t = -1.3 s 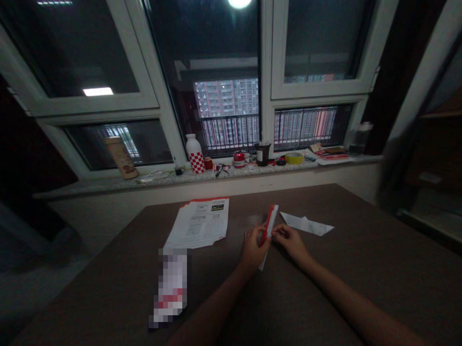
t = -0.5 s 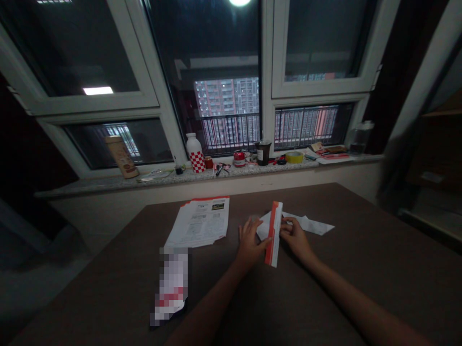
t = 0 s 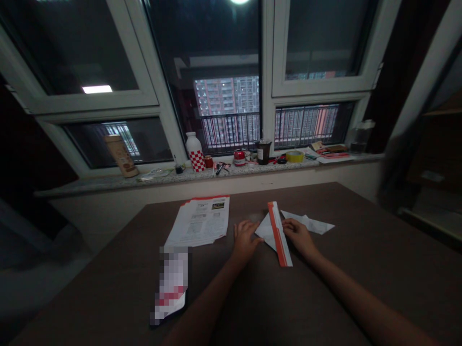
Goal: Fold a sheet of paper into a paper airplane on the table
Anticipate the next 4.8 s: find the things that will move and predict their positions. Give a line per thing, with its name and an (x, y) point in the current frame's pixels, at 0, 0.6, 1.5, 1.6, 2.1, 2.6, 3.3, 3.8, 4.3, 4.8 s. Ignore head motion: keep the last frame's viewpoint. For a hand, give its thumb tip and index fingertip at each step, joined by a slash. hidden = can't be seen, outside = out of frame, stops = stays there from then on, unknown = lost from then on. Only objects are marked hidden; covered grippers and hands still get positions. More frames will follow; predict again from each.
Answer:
left hand: (263, 239)/(260, 222) (263, 238)/(262, 225) (260, 232)/(261, 230) (259, 230)/(260, 225) (260, 230)/(260, 225) (251, 228)/(254, 225) (252, 229)/(255, 230) (252, 231)/(255, 227) (253, 229)/(254, 230) (253, 230)/(255, 231)
right hand: (283, 229)/(282, 225) (283, 227)/(279, 226) (279, 229)/(276, 223) (281, 227)/(278, 222) (280, 226)/(276, 222) (281, 229)/(277, 225) (282, 230)/(283, 223) (281, 230)/(278, 233) (281, 233)/(279, 234) (282, 234)/(282, 235)

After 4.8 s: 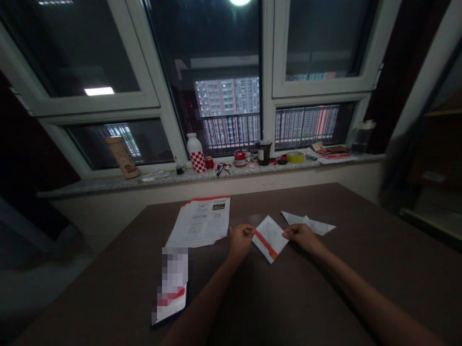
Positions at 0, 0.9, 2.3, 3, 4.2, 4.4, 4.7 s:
right hand: (282, 235)/(283, 236) (285, 235)/(285, 236) (281, 235)/(282, 237) (282, 233)/(282, 236) (282, 231)/(284, 236) (280, 233)/(280, 234) (280, 238)/(272, 237)

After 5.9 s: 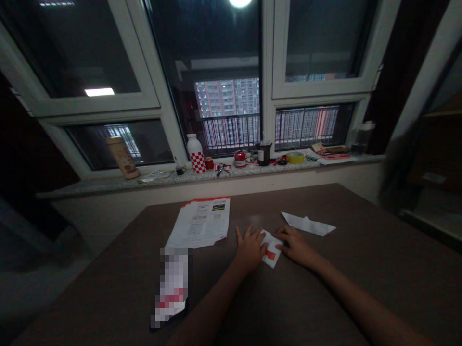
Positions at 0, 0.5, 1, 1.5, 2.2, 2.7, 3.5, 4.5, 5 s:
folded white paper with red stripe: (269, 248) (269, 248) (269, 249) (269, 247) (269, 248) (269, 247) (270, 241) stops
left hand: (267, 244)/(268, 235) (265, 238)/(267, 233) (268, 243)/(266, 232) (267, 242)/(267, 232) (275, 250)/(268, 234) (276, 252)/(268, 234) (262, 239)/(258, 233) (260, 240)/(260, 236) (258, 241)/(259, 239)
right hand: (278, 246)/(272, 236) (280, 246)/(271, 236) (281, 244)/(273, 238) (279, 246)/(274, 246) (280, 246)/(275, 245) (278, 249)/(275, 241) (279, 244)/(278, 237) stops

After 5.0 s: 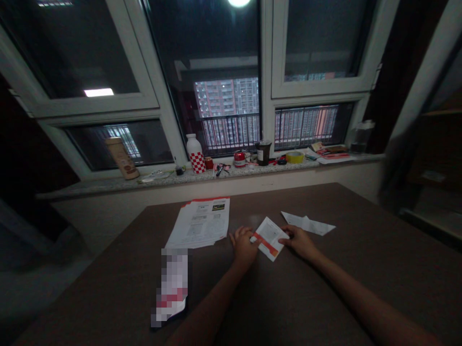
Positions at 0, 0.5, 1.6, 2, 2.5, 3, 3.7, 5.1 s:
left hand: (258, 240)/(258, 238) (257, 241)/(256, 234) (272, 252)/(263, 241) (263, 248)/(262, 241) (264, 247)/(263, 237) (255, 244)/(257, 237) (251, 241)/(255, 235) (259, 248)/(259, 247)
right hand: (280, 241)/(277, 232) (281, 242)/(277, 226) (275, 247)/(276, 242) (275, 251)/(276, 242) (275, 249)/(269, 241) (275, 252)/(269, 247) (275, 252)/(269, 245) (278, 245)/(272, 242)

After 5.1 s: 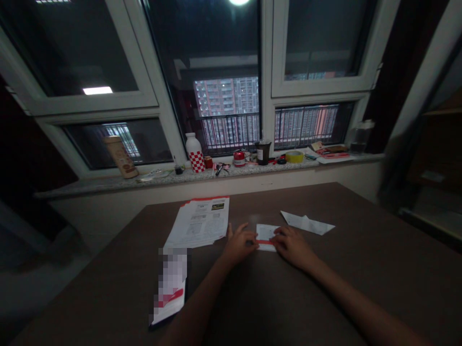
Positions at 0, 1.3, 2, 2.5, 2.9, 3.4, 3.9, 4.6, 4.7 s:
folded white paper with red stripe: (266, 238) (266, 244) (268, 248) (268, 248) (267, 246) stops
left hand: (258, 247)/(258, 246) (260, 251)/(263, 249) (265, 251)/(269, 242) (266, 249)/(270, 238) (265, 247)/(269, 236) (265, 244)/(263, 237) stops
right hand: (277, 245)/(271, 241) (276, 237)/(271, 237) (276, 239)/(269, 238) (282, 249)/(270, 240) (283, 249)/(274, 247) (275, 240)/(272, 240) (274, 247)/(272, 240) (269, 256)/(271, 241) (270, 255)/(271, 239)

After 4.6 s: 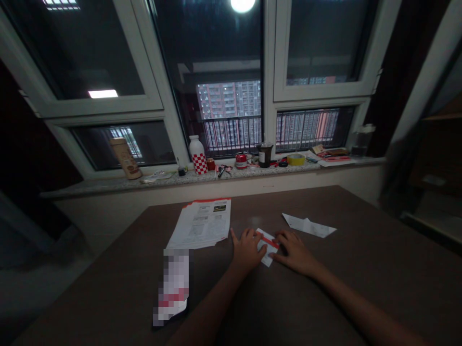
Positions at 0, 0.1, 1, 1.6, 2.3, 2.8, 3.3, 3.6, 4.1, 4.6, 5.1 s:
right hand: (271, 258)/(272, 243) (271, 256)/(272, 241) (271, 268)/(270, 241) (277, 240)/(273, 240) (275, 238)/(275, 238) (272, 246)/(273, 238) (268, 260)/(271, 238) (273, 249)/(271, 236) (276, 242)/(270, 239) (276, 242)/(270, 243) (274, 248)/(270, 248)

